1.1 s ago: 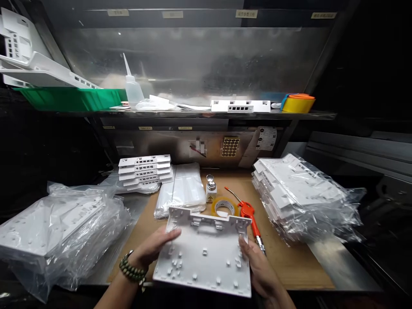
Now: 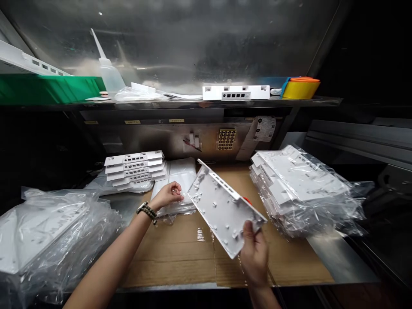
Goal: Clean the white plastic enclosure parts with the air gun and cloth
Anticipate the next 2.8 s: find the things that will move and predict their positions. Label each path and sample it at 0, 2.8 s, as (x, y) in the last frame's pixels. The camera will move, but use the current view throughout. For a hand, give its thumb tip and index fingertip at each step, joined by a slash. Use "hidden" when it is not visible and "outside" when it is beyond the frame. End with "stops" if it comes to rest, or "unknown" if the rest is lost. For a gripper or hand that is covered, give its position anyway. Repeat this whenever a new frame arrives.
white plastic enclosure cover: (224, 209) (298, 166)
clear plastic bag: (176, 184) (327, 194)
left hand: (183, 194)/(181, 192) (314, 276)/(318, 258)
right hand: (245, 221)/(239, 216) (343, 200)/(337, 187)

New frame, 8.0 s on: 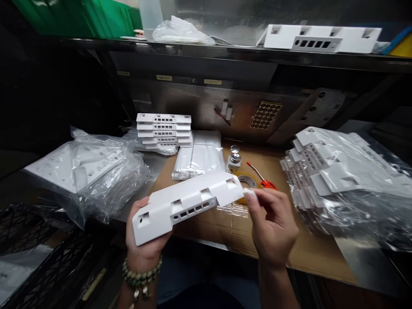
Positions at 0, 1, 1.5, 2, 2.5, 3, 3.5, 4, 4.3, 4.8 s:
white plastic enclosure cover: hidden (193, 186) (196, 191) (194, 197) (197, 200) (200, 204) (220, 202) (223, 216) (202, 198) (195, 191)
small white cloth: (248, 194) (254, 207) (268, 199) (263, 196) (257, 191) (285, 193) (271, 195) (283, 205) (268, 190) (188, 237)
right hand: (248, 196)/(251, 191) (252, 210)/(259, 202) (272, 201)/(271, 195) (265, 197)/(261, 193) (260, 190)/(252, 190) (283, 194)/(281, 191) (274, 192)/(265, 194) (293, 201)/(278, 200) (264, 195)/(267, 188) (189, 239)/(184, 235)

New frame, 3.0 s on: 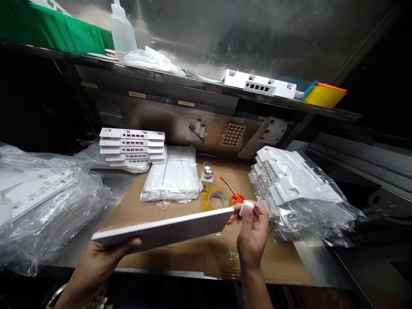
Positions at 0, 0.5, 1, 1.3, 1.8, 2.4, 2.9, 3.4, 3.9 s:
white plastic enclosure cover: (166, 229) (188, 225) (190, 240) (169, 222) (161, 216) (136, 227) (140, 228) (146, 243) (156, 249)
small white cloth: (247, 208) (239, 209) (249, 218) (239, 204) (161, 267) (218, 223) (208, 230) (223, 198) (216, 193)
left hand: (139, 231)/(135, 218) (159, 245)/(167, 231) (143, 221)/(166, 201) (143, 212)/(166, 197) (144, 204)/(154, 181) (81, 218)/(114, 191) (85, 220)/(112, 193) (85, 224)/(107, 198) (101, 236)/(123, 200)
right hand: (244, 210)/(244, 206) (238, 208)/(233, 209) (252, 215)/(242, 215) (230, 212)/(233, 205) (148, 276)/(141, 273) (218, 225)/(216, 221) (209, 230)/(205, 226) (224, 200)/(222, 198) (218, 195)/(216, 193)

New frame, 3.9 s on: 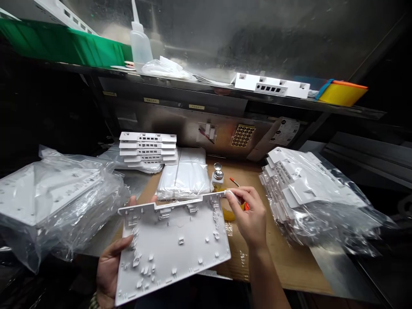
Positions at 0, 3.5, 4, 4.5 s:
white plastic enclosure cover: (174, 245) hidden hidden (176, 257)
small white cloth: (229, 194) (227, 205) stops
red air gun: (245, 205) hidden (267, 228) (259, 212)

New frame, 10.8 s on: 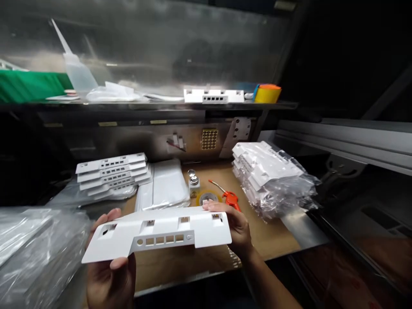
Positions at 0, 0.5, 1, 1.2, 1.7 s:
white plastic enclosure cover: (160, 232) (163, 242) (165, 243) (168, 242) (174, 242)
right hand: (214, 222)/(211, 212) (211, 230)/(208, 220) (210, 230)/(209, 220) (211, 231)/(209, 220) (211, 234)/(210, 221)

